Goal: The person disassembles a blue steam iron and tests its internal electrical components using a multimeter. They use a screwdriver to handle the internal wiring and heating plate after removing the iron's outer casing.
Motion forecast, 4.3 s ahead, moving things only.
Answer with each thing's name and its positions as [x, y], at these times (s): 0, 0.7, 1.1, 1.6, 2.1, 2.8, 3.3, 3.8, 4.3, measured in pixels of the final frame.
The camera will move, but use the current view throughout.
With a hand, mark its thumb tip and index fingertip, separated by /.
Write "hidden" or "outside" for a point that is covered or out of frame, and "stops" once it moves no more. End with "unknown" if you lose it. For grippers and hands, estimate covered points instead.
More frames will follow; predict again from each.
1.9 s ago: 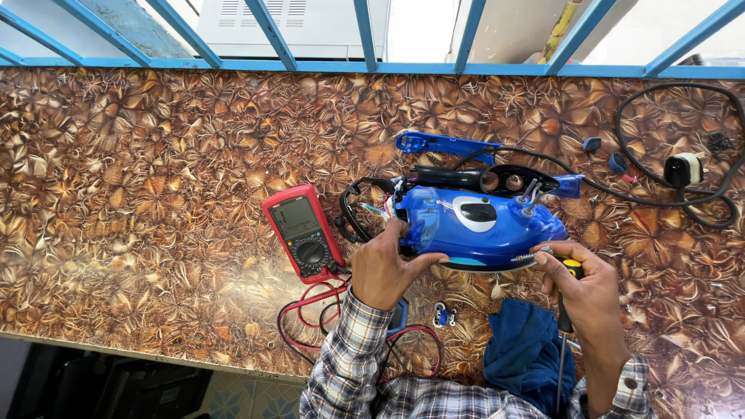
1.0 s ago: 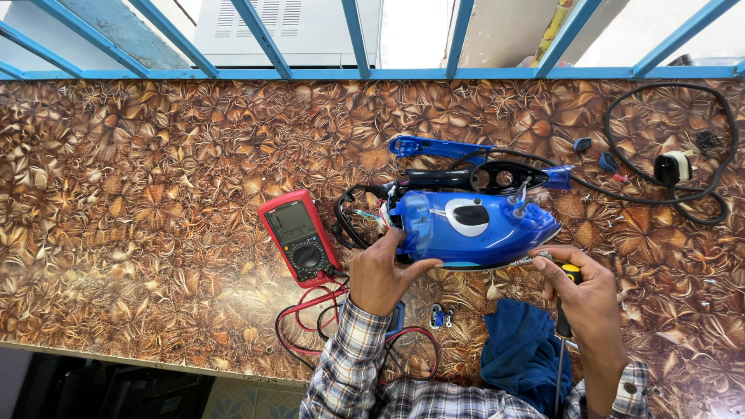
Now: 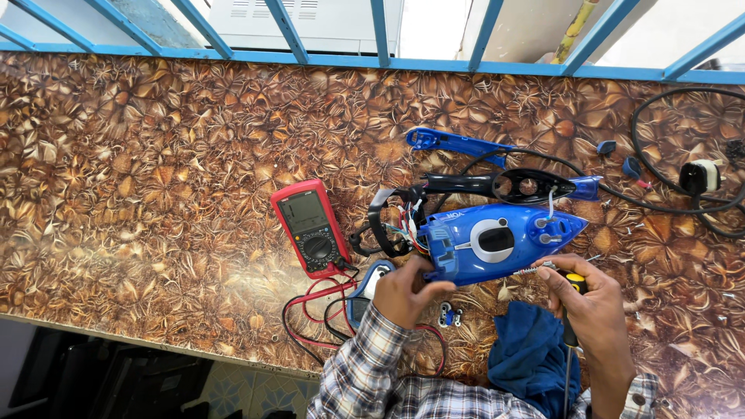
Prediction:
small metal spring: [527, 271] [516, 269] [509, 269] stops
left hand: [452, 288]/[430, 272] [429, 266]/[436, 249] [420, 264]/[428, 266] [417, 266]/[430, 263] [416, 271]/[432, 259] [416, 273]/[432, 258] [431, 282]/[429, 267] [427, 279]/[426, 271] [422, 277]/[423, 270]
right hand: [541, 271]/[538, 266] [529, 271]/[525, 268] [521, 269]/[517, 268] stops

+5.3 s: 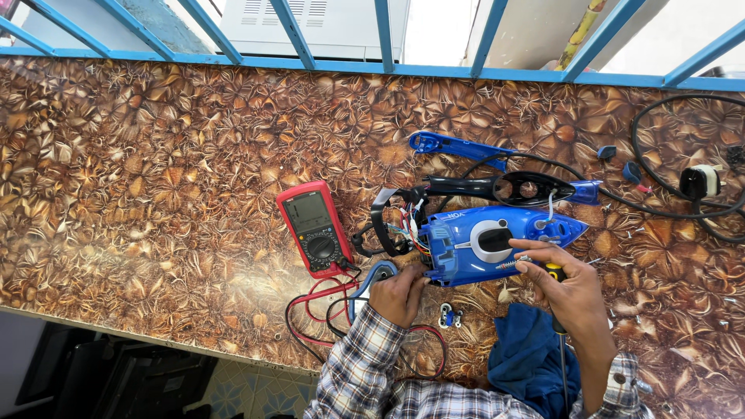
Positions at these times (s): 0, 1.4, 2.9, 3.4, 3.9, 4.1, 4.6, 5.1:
yellow and black screwdriver: [560, 319] [561, 318] [560, 316] [560, 316] [557, 316] [554, 317] [539, 340] [526, 335]
small metal spring: [509, 265] [509, 264] [510, 265] [510, 265] [509, 265] [508, 265] [495, 302] hidden
left hand: [424, 278]/[423, 268] [427, 279]/[428, 270] [427, 278]/[427, 271] [427, 279]/[428, 271] [417, 283]/[422, 261] [417, 282]/[418, 255] [449, 332]/[458, 351] [483, 335]/[496, 323]
right hand: [521, 265]/[516, 261] [520, 263]/[517, 258] [520, 264]/[517, 259] [520, 263]/[517, 258] [521, 263]/[518, 258] [520, 264]/[516, 259] [500, 301]/[502, 295] [493, 300]/[492, 294]

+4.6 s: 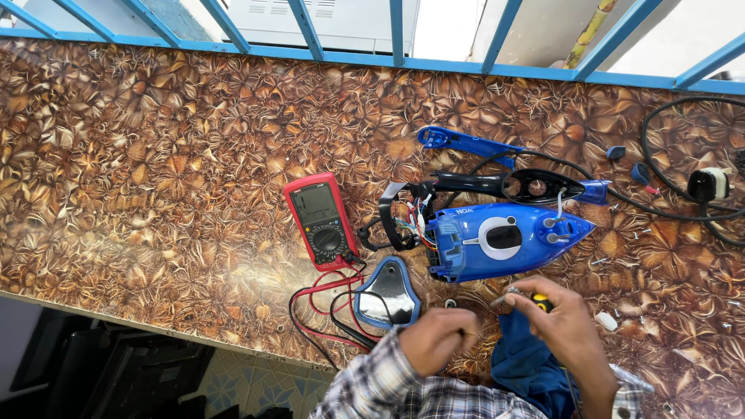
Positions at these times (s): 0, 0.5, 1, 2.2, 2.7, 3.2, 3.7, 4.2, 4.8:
yellow and black screwdriver: [554, 338] [535, 328] [619, 357] [671, 298] stops
left hand: [454, 329]/[464, 348] [487, 333]/[501, 321] [489, 324]/[499, 323] [472, 268]/[473, 259] [403, 176]/[415, 177] [404, 204]/[420, 175] [414, 219]/[405, 200] [415, 224]/[421, 216] [402, 219]/[403, 215]
right hand: [507, 299]/[508, 293] [498, 298]/[497, 293] [598, 295]/[597, 289] unknown

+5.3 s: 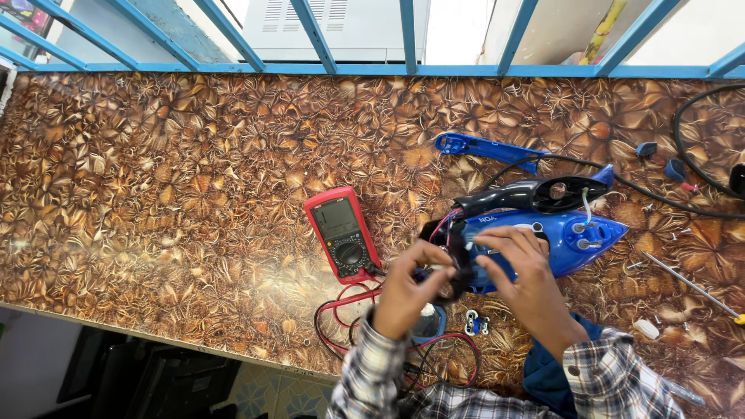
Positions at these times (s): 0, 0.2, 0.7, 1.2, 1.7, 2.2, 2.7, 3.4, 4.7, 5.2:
thin red wire with white connector: hidden [464, 290] [469, 305] [431, 293] [411, 272] [406, 260] [403, 253] [403, 254] [395, 238] [402, 246]
left hand: [457, 272]/[451, 260] [478, 291]/[477, 289] [472, 308]/[473, 299] [437, 298]/[433, 289] [412, 278]/[403, 267] [399, 277]/[395, 265] [392, 277]/[391, 264] [392, 276]/[391, 263] [374, 273]/[376, 248] [391, 275]/[386, 266]
right hand: [483, 256]/[473, 241] [493, 270]/[489, 241] [480, 302]/[481, 258] [496, 294]/[493, 256] [499, 294]/[499, 258] [500, 294]/[498, 260] [499, 290]/[497, 259] [498, 289]/[495, 260] [436, 285]/[405, 262] [435, 302]/[437, 293]

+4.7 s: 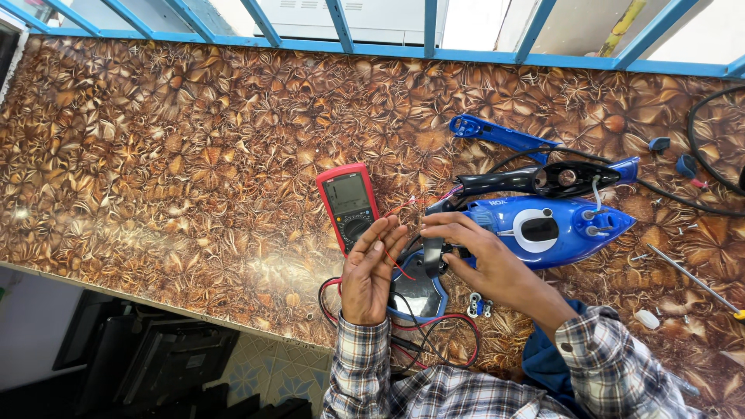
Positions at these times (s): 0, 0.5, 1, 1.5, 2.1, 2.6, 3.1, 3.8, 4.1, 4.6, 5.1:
thin red wire with white connector: [405, 212] [412, 220] [413, 207] hidden hidden hidden [450, 254] [450, 229] [455, 227] stops
left hand: [382, 245]/[385, 221] [399, 249]/[395, 239] [406, 237]/[410, 239] [396, 232]/[398, 210] [415, 250]/[422, 238] [415, 246]/[412, 226] [429, 244]/[423, 234] [415, 223]/[420, 210] [454, 262]/[459, 252] [462, 262]/[465, 257] [461, 267]/[463, 263]
right hand: [445, 256]/[416, 231] [441, 277]/[443, 269] [439, 270]/[439, 266] [440, 273]/[440, 271] [448, 259]/[447, 251] [440, 255]/[447, 262] [475, 289]/[473, 280] [473, 239]/[467, 232] [480, 234]/[470, 229] stops

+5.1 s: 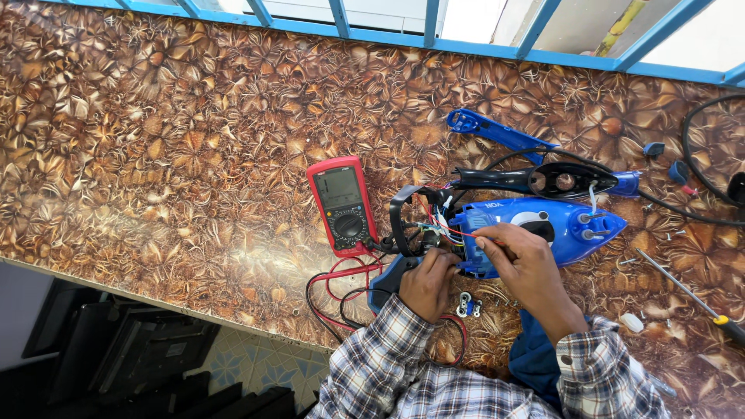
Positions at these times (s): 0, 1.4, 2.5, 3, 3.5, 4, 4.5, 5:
left hand: [456, 269]/[458, 265] [445, 251]/[452, 233] [440, 249]/[439, 237] [425, 242]/[427, 261] [463, 263]/[462, 253] [513, 292]/[497, 203] [507, 285]/[507, 213] [519, 289]/[507, 202]
right hand: [480, 235]/[471, 230] [476, 236]/[466, 228] [476, 242]/[467, 238] [481, 282]/[475, 263] [626, 231]/[626, 220] [589, 228]/[593, 210] [596, 224]/[594, 210] [648, 254]/[652, 236]

